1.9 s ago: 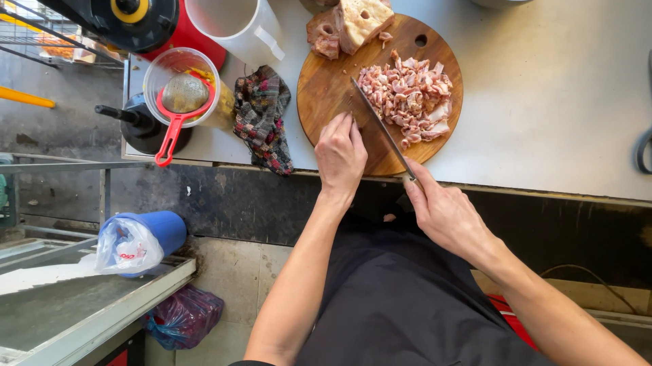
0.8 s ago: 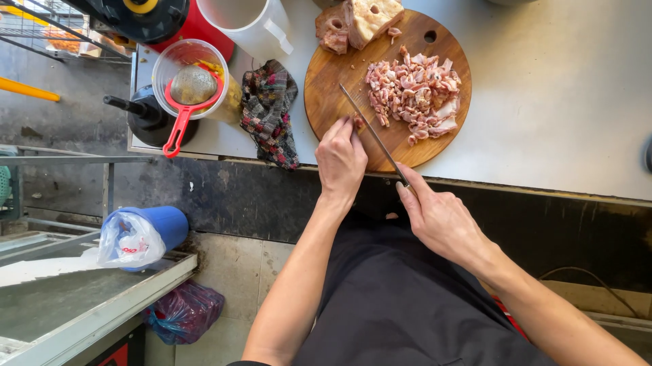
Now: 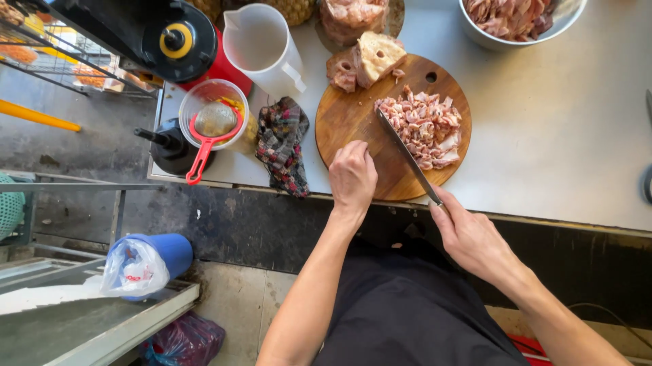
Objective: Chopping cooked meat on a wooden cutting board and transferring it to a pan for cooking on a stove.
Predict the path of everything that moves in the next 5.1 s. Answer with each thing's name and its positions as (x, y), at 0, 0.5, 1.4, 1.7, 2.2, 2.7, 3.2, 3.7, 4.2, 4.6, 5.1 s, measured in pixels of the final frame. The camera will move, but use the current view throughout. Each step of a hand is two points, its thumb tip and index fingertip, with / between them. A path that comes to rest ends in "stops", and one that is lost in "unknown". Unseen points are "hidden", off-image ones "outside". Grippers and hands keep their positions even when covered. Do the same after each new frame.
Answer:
cleaver with wooden handle: (416, 168) (409, 182) (474, 135) (453, 138) (449, 150) (438, 185) (433, 168) (564, 43) (637, 31) (553, 83) (505, 124)
pile of chopped meat: (423, 127) (423, 127) (423, 127) (425, 137) (423, 139) (418, 126) (430, 96) outside outside outside outside
pale meat chunk with a hole: (379, 58) (384, 56) (314, 136) (330, 135) stops
left hand: (366, 155)/(367, 144) (378, 57)/(357, 63) (362, 121)/(354, 97) (413, 81)/(400, 65) (427, 121)/(415, 100) (447, 129)/(442, 105) (440, 94)/(444, 72) outside outside outside (368, 63)/(331, 72)
right hand: (433, 210)/(425, 190) (443, 226)/(429, 209) (494, 180)/(497, 156) (480, 184)/(475, 161) (472, 196)/(465, 183) (445, 205)/(436, 188) (444, 177)/(434, 159) (619, 38)/(587, 37) outside (613, 112)/(589, 88) (534, 133)/(518, 111)

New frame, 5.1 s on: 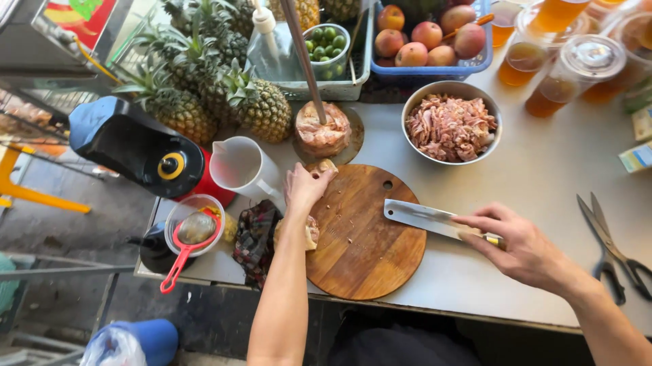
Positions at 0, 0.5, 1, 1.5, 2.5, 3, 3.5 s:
cleaver with wooden handle: (453, 226) (469, 234) (469, 234) (469, 234) hidden hidden hidden
pile of chopped meat: (450, 127) (450, 127) (450, 127) (459, 134) outside outside outside
pinkish-brown meat chunk with a hole: (322, 171) (340, 183) (352, 236) (373, 251) hidden hidden hidden
steel bowl: (451, 123) (451, 123) (451, 123) (457, 131) outside outside outside
left hand: (333, 171)/(304, 176) (349, 180)/(328, 166) (361, 228)/(351, 205) (381, 241)/(377, 224) outside unknown
right hand: (466, 243)/(451, 222) outside (481, 190)/(477, 184) (462, 172)/(455, 159) outside outside outside

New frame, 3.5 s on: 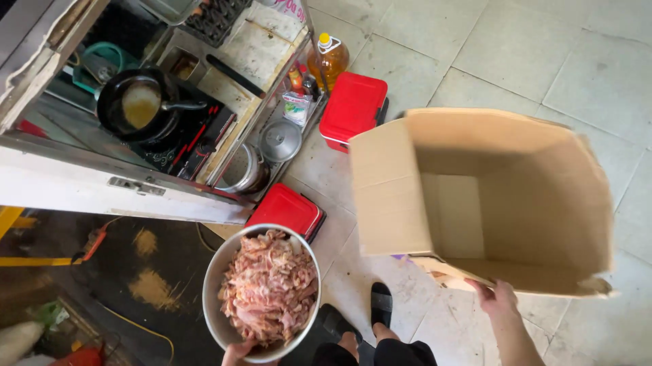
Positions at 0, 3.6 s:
right hand: (493, 279)/(485, 281) outside

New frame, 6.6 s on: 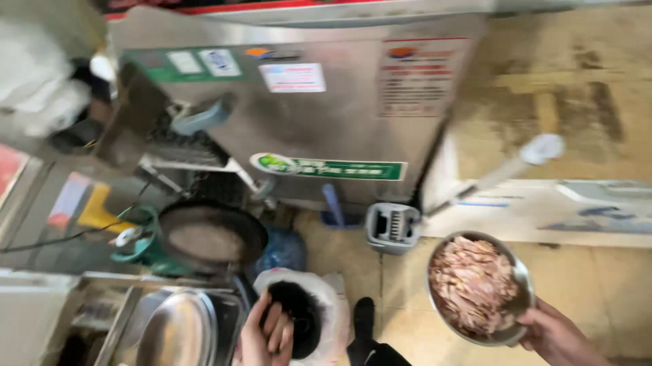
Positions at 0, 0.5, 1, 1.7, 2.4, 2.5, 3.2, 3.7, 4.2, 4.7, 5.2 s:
pile of chopped meat: (474, 285) outside outside (635, 104) (642, 103) stops
steel bowl: (480, 288) outside outside outside outside outside outside outside outside outside outside
black frying pan with long handle: (212, 240) (442, 203) outside outside outside outside outside outside outside outside outside
right hand: (522, 318)/(506, 303) outside outside outside outside outside outside outside outside outside outside

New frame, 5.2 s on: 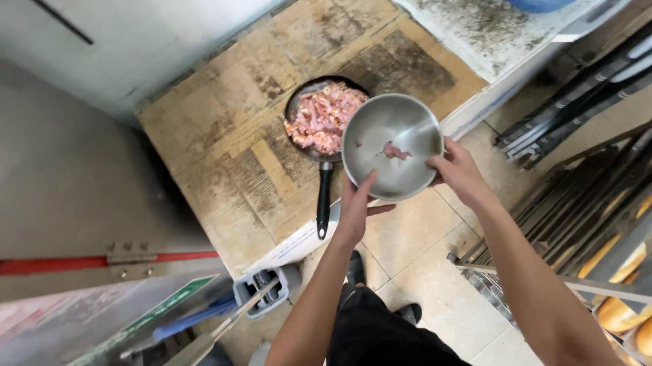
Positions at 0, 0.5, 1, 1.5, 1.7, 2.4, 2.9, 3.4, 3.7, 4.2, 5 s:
steel bowl: (392, 146) (318, 174) (254, 184) hidden hidden hidden hidden hidden hidden hidden hidden
left hand: (374, 171)/(351, 158) (309, 201)/(281, 192) (271, 204)/(277, 211) outside outside outside outside outside outside outside outside
right hand: (429, 157)/(432, 134) (329, 175)/(326, 168) (395, 142)/(397, 128) outside unknown

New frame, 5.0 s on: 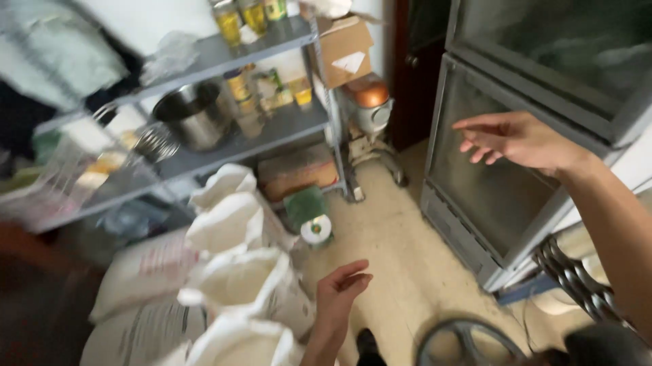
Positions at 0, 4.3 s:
glass refrigerator door: (555, 56) outside
right hand: (471, 139)/(456, 129) (382, 37)/(398, 45)

